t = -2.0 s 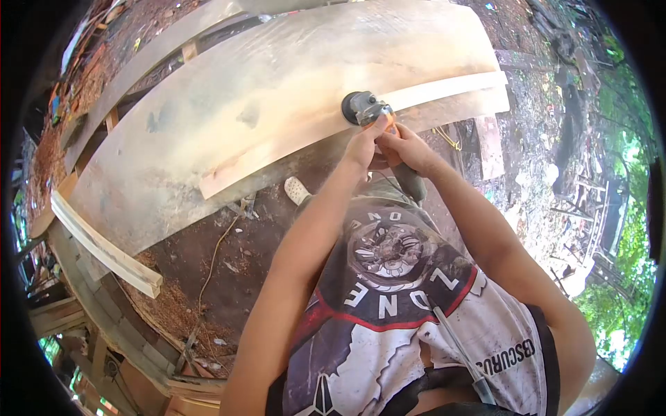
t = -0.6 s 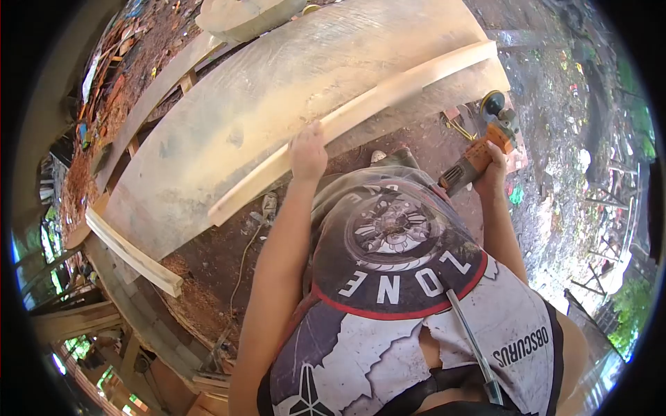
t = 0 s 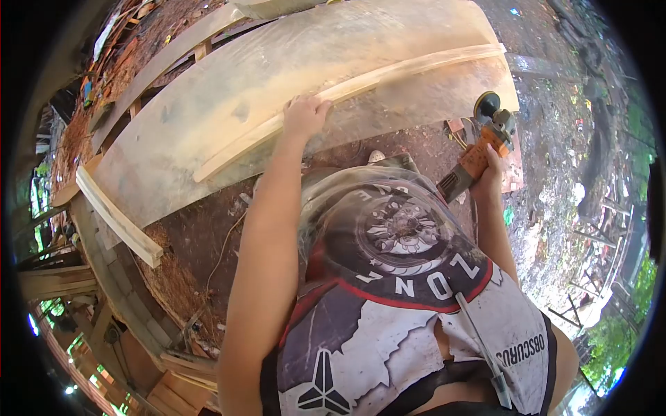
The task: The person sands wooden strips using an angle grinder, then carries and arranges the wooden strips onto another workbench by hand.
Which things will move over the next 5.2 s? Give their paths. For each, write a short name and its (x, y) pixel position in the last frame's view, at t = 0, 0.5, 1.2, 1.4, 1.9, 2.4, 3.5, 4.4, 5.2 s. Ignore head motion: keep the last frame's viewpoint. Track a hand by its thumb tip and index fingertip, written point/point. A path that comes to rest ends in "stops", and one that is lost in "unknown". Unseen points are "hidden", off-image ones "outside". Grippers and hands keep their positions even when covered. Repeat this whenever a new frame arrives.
orange and gray angle grinder: (481, 152) (469, 154) (257, 138) (252, 158) (230, 177) (263, 156) (360, 117) (496, 84) (503, 140)
long pale wooden strip: (349, 88) (321, 102) (327, 105) (319, 108) (318, 111) (327, 107) (354, 109) (354, 123) (309, 119)
left hand: (328, 101)/(320, 101) (261, 141)/(249, 136) (212, 159)/(222, 157) (216, 154)/(227, 153) (222, 152)/(228, 155) (218, 153)/(228, 154) (223, 158)/(232, 165) (172, 198)/(181, 202) (201, 162)/(197, 162)
right hand: (487, 144)/(477, 138) (470, 144)/(464, 138) (257, 155)/(263, 135) (251, 176)/(260, 153) (229, 192)/(235, 175) (259, 173)/(266, 155) (348, 134)/(355, 125) (481, 77)/(487, 83) (502, 129)/(498, 122)

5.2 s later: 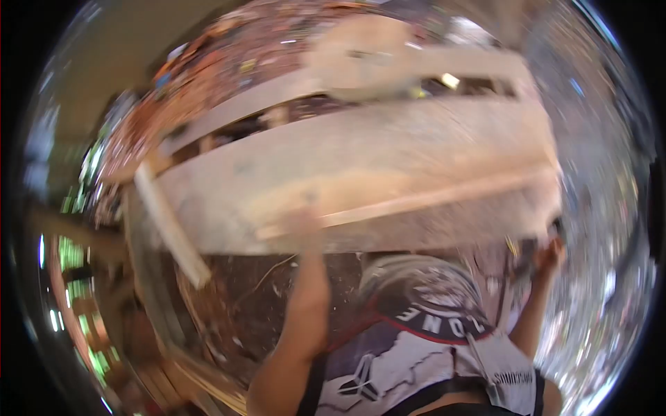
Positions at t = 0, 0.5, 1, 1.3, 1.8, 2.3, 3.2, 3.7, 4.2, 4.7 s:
orange and gray angle grinder: (552, 250) (533, 243) (474, 213) (435, 212) (524, 207) (519, 208) (356, 209) (451, 214) (520, 210) (513, 209)
long pale wooden strip: (411, 201) (391, 190) (359, 197) (384, 198) (395, 204) (383, 203) (394, 196) stops
left hand: (311, 211)/(306, 210) (414, 210)/(414, 203) (344, 216)/(337, 210) (340, 191)/(331, 189) (348, 181)/(332, 184) (337, 178)/(329, 183) (345, 205)/(363, 209) (450, 202)/(454, 213) (524, 199)/(520, 208) (513, 202)/(507, 213)
right hand: (553, 241)/(552, 234) (531, 234)/(529, 224) (463, 217)/(463, 209) (433, 220)/(441, 209) (516, 209)/(517, 203) (512, 206)/(510, 203) (348, 215)/(349, 212) (450, 220)/(450, 214) (520, 212)/(514, 207) (514, 212)/(508, 209)

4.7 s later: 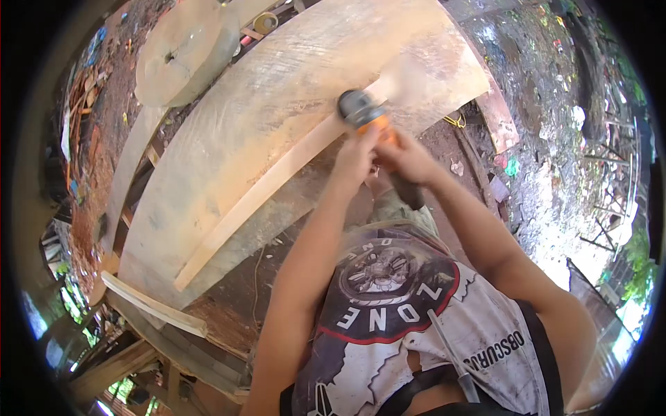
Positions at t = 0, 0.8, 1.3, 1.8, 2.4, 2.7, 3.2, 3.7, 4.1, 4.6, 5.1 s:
orange and gray angle grinder: (379, 131) (421, 123) (413, 130) (352, 167) (252, 245) (279, 216) (371, 150) (404, 115) (308, 188) (228, 261) (241, 246)
left hand: (372, 124)/(379, 135) (419, 101)/(421, 124) (416, 111)/(417, 129) (350, 154)/(361, 158) (232, 243)/(256, 233) (258, 212)/(282, 206) (362, 132)/(376, 142) (414, 95)/(409, 111) (293, 183)/(315, 177) (212, 258)/(230, 251) (221, 245)/(241, 231)
right hand: (374, 141)/(370, 136) (412, 129)/(406, 125) (407, 136)/(401, 131) (350, 176)/(349, 167) (250, 260)/(262, 240) (276, 235)/(289, 214) (366, 159)/(363, 150) (403, 116)/(396, 120) (307, 198)/(312, 188) (224, 269)/(233, 257) (238, 261)/(250, 241)

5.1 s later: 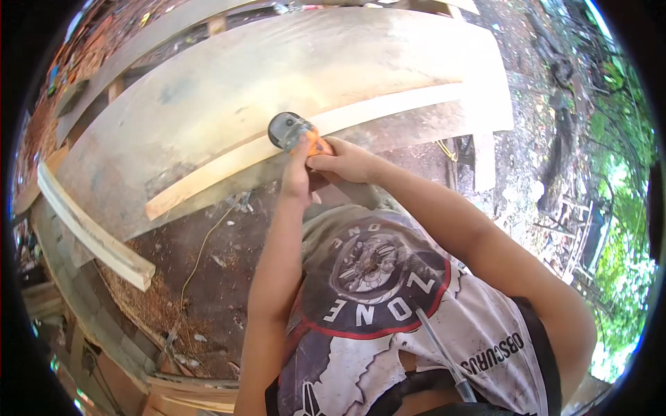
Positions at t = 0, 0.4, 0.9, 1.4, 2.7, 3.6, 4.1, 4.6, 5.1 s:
orange and gray angle grinder: (315, 149) (438, 121) (478, 114) (346, 149) (342, 152) (304, 160) (191, 206) (171, 214) (158, 224)
left hand: (298, 134)/(318, 134) (438, 103)/(436, 118) (491, 107)/(482, 119) (346, 140)/(357, 149) (338, 143)/(337, 157) (298, 146)/(311, 144) (177, 200)/(193, 198) (157, 209)/(173, 199) (140, 217)/(153, 214)
right hand: (310, 161)/(315, 153) (439, 122)/(426, 120) (480, 119)/(468, 118) (346, 160)/(341, 152) (338, 147)/(336, 145) (300, 163)/(295, 159) (191, 210)/(193, 203) (169, 219)/(173, 214) (156, 227)/(163, 221)

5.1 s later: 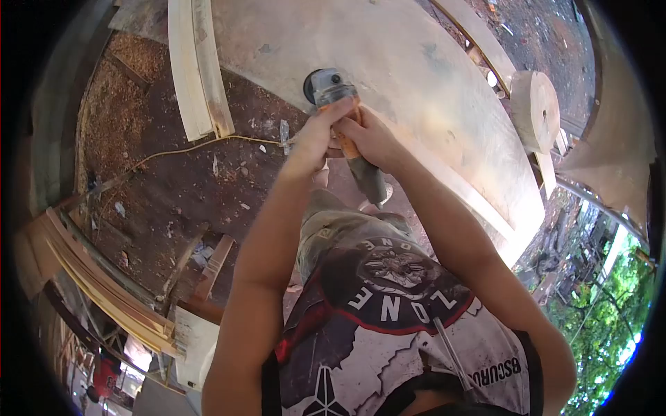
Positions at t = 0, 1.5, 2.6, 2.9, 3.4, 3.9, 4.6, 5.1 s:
orange and gray angle grinder: (344, 123) (467, 223) (449, 190) (485, 225) (511, 254) (478, 283) (478, 242) (455, 197)
long pale wooden strip: (429, 163) (429, 163) (429, 163) (442, 174) (441, 169) (427, 177) (426, 170) (435, 178)
left hand: (351, 99)/(358, 113) (482, 218)/(469, 220) (454, 179)/(442, 185) (451, 194)/(447, 175) (439, 173)/(438, 160) (437, 201)/(429, 193) (322, 120)/(317, 104) (333, 121)/(332, 106)
right hand: (336, 121)/(335, 121) (470, 227)/(462, 218) (449, 196)/(451, 190) (484, 228)/(485, 224) (512, 252)/(506, 255) (487, 282)/(485, 275) (467, 241)/(471, 235) (446, 213)/(454, 191)

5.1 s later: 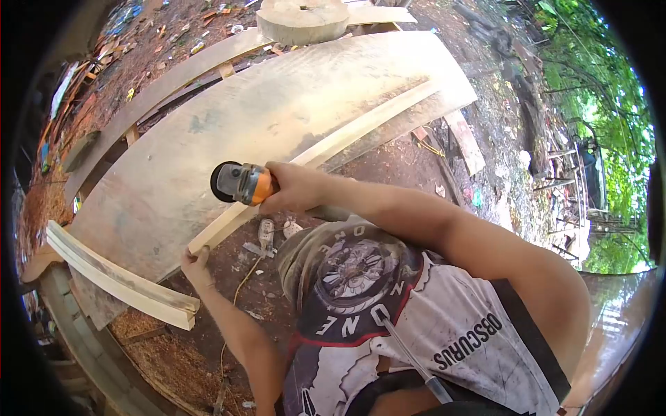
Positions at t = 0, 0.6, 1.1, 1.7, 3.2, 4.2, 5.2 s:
orange and gray angle grinder: (264, 187) (219, 212) (214, 227) (312, 158) (433, 128) (413, 119) (437, 106)
long pale wooden strip: (317, 153) (303, 151) (299, 155) (307, 149) (323, 132) (333, 137) (321, 149)
left hand: (204, 244)/(196, 239) (190, 233)/(190, 218) (195, 230)/(194, 216) (195, 224)/(194, 214) (281, 155)/(270, 144) (293, 177)/(279, 167) (293, 178)/(278, 177)
right hand: (268, 207)/(266, 181) (224, 229)/(223, 213) (218, 244)/(228, 225) (308, 174)/(308, 162) (428, 129)/(425, 129) (407, 123)/(406, 117) (431, 105)/(431, 107)

